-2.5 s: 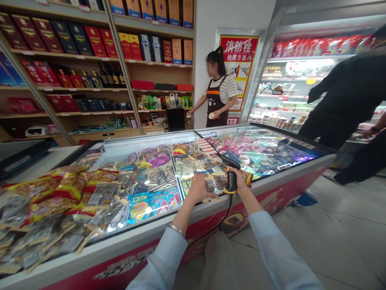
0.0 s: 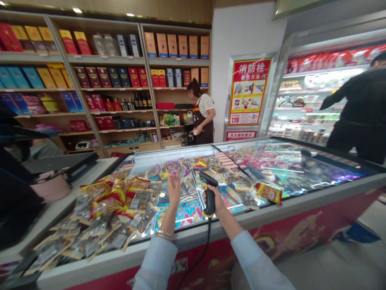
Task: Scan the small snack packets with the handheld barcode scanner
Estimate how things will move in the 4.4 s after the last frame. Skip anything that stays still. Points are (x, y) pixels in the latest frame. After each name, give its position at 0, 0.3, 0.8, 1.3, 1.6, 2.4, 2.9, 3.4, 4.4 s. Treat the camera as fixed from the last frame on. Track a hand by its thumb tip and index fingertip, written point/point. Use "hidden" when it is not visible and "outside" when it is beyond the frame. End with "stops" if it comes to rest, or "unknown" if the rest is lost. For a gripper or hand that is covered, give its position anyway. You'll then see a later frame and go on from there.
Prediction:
black and yellow barcode scanner: (209, 192) (210, 193) (209, 193) (209, 193) (196, 190) (179, 204) (180, 204) (185, 199) (258, 184)
small clear snack packet: (175, 178) (174, 178) (174, 178) (175, 179) (148, 182) (143, 203) (145, 203) (145, 201) (141, 198)
left hand: (180, 176)/(176, 178) (180, 177)/(176, 178) (180, 177)/(175, 180) (178, 178)/(175, 180) (150, 181)/(147, 180) (136, 201)/(140, 197) (137, 202)/(142, 199) (139, 196)/(141, 195) (221, 177)/(225, 173)
right hand: (208, 184)/(206, 190) (208, 186)/(207, 191) (207, 187)/(206, 192) (207, 185)/(205, 190) (194, 183)/(192, 187) (177, 196)/(175, 202) (177, 195)/(174, 201) (184, 189)/(181, 195) (256, 177)/(254, 180)

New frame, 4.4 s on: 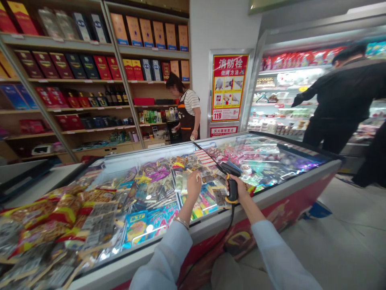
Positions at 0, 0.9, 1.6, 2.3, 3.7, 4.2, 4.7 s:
black and yellow barcode scanner: (232, 182) (228, 183) (201, 188) (172, 194) (168, 193) (139, 206) (139, 209)
small clear snack packet: (206, 180) (203, 177) (179, 163) (140, 179) (120, 181) (92, 212) (95, 213)
left hand: (198, 177)/(201, 173) (208, 185)/(202, 176) (180, 170)/(176, 163) (140, 186)/(137, 177) (121, 190)/(114, 181) (90, 219)/(90, 208) (96, 221)/(100, 210)

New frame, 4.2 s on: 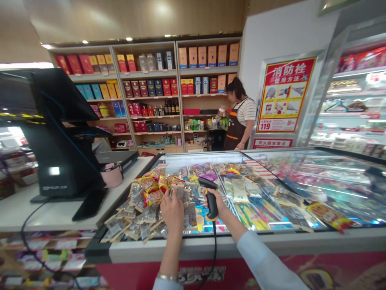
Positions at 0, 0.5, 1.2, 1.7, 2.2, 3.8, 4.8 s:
black and yellow barcode scanner: (210, 198) (209, 200) (210, 200) (263, 191) (313, 199) (314, 203) (237, 189)
small clear snack packet: hidden hidden hidden hidden (276, 197) (275, 199) (206, 173)
left hand: (178, 197)/(176, 189) (179, 200)/(180, 192) (179, 201)/(180, 193) (224, 184)/(224, 178) (267, 196)/(265, 187) (282, 212)/(265, 183) (206, 182)/(200, 165)
right hand: (208, 188)/(207, 194) (207, 191)/(205, 198) (208, 190)/(207, 196) (260, 183)/(257, 187) (309, 190)/(305, 193) (309, 196)/(310, 201) (232, 181)/(232, 186)

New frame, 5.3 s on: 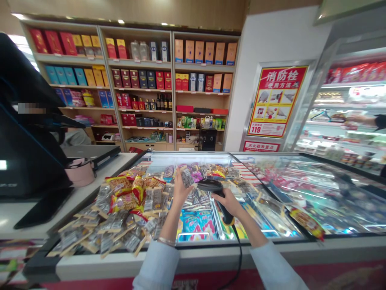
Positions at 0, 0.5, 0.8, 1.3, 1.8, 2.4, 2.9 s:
black and yellow barcode scanner: (218, 197) (217, 197) (212, 196) (191, 197) (190, 198) (237, 189) (273, 194)
small clear snack packet: (187, 177) (186, 177) (162, 173) (152, 176) (149, 173) (152, 179) (152, 179)
left hand: (192, 185)/(178, 167) (190, 185)/(177, 167) (166, 178)/(158, 165) (149, 179)/(150, 181) (150, 176)/(151, 178) (201, 171)/(200, 166) unknown
right hand: (211, 195)/(216, 201) (210, 194)/(213, 199) (207, 187)/(207, 192) (189, 188)/(187, 194) (189, 190)/(186, 195) (235, 181)/(233, 184) (269, 186)/(268, 190)

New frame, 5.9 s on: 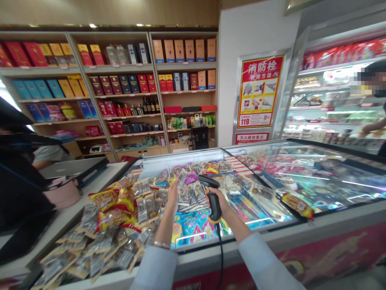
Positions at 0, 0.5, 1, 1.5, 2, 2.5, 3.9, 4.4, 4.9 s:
black and yellow barcode scanner: (213, 197) (210, 196) (184, 200) (179, 207) (182, 206) (226, 193) (280, 194) (281, 194) (246, 190)
small clear snack packet: (180, 180) (170, 178) (116, 191) (116, 194) (119, 191) (119, 193) hidden hidden hidden
left hand: (178, 179)/(181, 178) (171, 174)/(174, 174) (123, 188)/(114, 185) (125, 196)/(121, 190) (128, 193)/(123, 187) (180, 184)/(177, 177) (242, 180)/(236, 178) unknown
right hand: (209, 188)/(208, 194) (206, 186)/(206, 192) (180, 190)/(179, 196) (176, 197)/(175, 204) (180, 194)/(179, 202) (223, 184)/(222, 189) (276, 185)/(274, 189) (277, 185)/(275, 189) (241, 182)/(239, 186)

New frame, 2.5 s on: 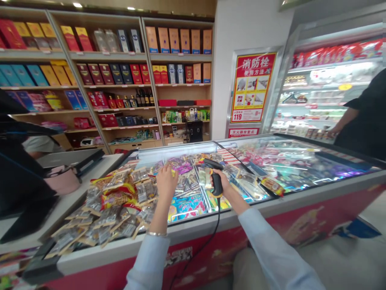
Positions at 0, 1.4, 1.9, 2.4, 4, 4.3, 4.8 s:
black and yellow barcode scanner: (215, 177) (260, 178) (261, 178) (232, 174) (196, 183) (191, 181) (184, 186)
small clear snack packet: hidden (228, 169) hidden hidden (158, 164) (112, 172) (107, 180)
left hand: (175, 171)/(173, 165) (231, 168)/(226, 167) unknown
right hand: (213, 170)/(212, 174) (257, 171)/(256, 174) (258, 171)/(257, 174) (228, 168)/(226, 171) (190, 175)/(191, 181) (186, 172)/(186, 177) (180, 179)/(180, 184)

